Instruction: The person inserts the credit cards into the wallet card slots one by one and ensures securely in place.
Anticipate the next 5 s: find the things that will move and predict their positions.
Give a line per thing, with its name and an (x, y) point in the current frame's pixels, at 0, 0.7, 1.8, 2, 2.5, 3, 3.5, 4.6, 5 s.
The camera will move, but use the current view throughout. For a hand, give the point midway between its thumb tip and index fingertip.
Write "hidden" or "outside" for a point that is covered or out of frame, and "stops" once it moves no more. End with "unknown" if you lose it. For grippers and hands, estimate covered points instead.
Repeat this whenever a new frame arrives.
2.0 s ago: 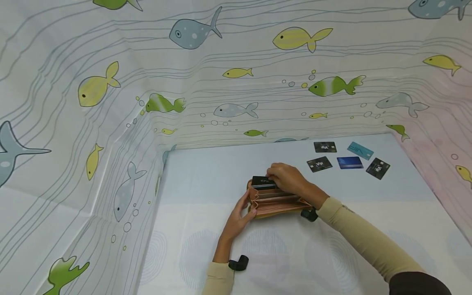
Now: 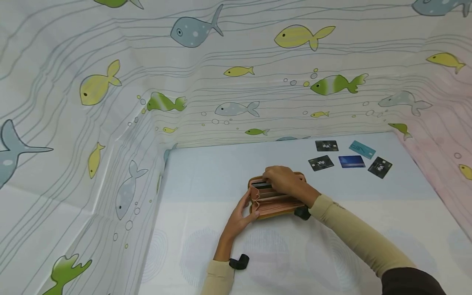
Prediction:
right hand: (261, 183) (262, 182) (265, 179) (270, 177) (295, 170) (328, 167) (365, 163) (385, 170) (384, 169)

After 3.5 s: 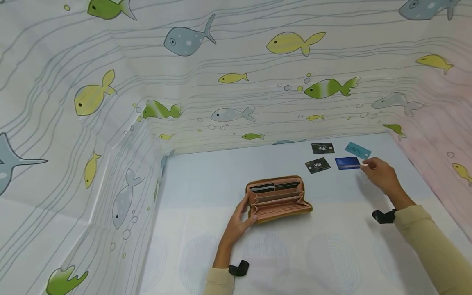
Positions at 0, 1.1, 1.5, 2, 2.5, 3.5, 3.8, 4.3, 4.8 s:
black VIP card: hidden (375, 168) (374, 167) (375, 169) (379, 167) (386, 170) (377, 161) (341, 156) (319, 159)
right hand: (361, 165) (381, 171) (380, 170) (382, 172) (384, 171) (397, 174) (386, 163) (345, 156) (324, 160)

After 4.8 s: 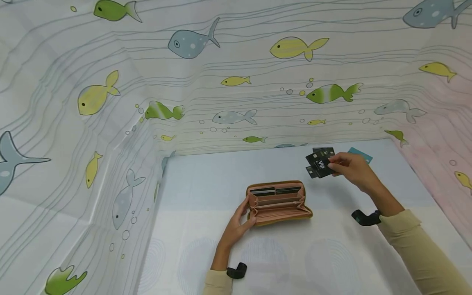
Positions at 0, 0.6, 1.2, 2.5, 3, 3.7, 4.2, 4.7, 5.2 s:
black VIP card: (321, 164) (295, 173) (288, 180) (288, 185) stops
right hand: (325, 164) (300, 173) (291, 177) (288, 181) (288, 184) (290, 187) (291, 191) stops

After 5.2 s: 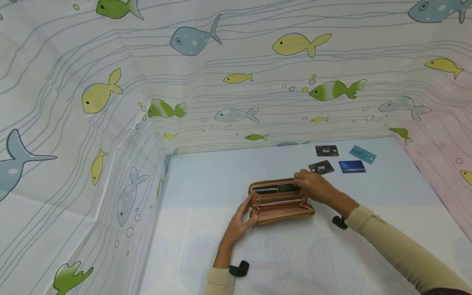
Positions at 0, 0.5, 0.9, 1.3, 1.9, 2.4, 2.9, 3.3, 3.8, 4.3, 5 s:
right hand: (292, 190) (292, 190) (293, 189) (293, 188) (311, 172) (324, 166) (323, 166) (320, 169) (324, 172) (327, 175) (330, 171)

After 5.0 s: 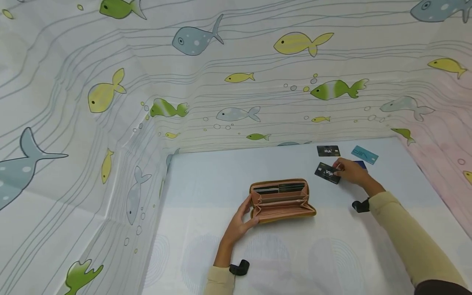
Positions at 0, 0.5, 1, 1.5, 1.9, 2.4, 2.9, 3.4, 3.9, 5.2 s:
black VIP card: (328, 173) (329, 174) (328, 171) (312, 170) (298, 177) (280, 196) (273, 207) (273, 206) (271, 207) (269, 211)
right hand: (331, 171) (333, 175) (333, 174) (318, 174) (304, 182) (285, 200) (278, 209) (278, 209) (277, 210) (272, 218)

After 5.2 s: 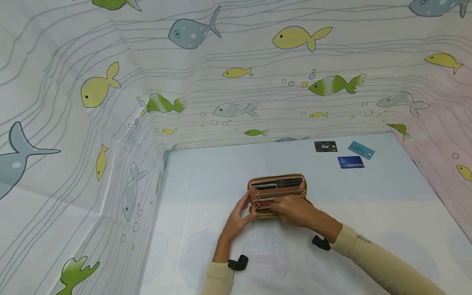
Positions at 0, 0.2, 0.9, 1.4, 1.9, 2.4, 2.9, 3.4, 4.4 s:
right hand: (271, 214) (271, 214) (269, 213) (268, 212) (269, 211) (268, 210) (268, 210) (279, 193) (321, 161)

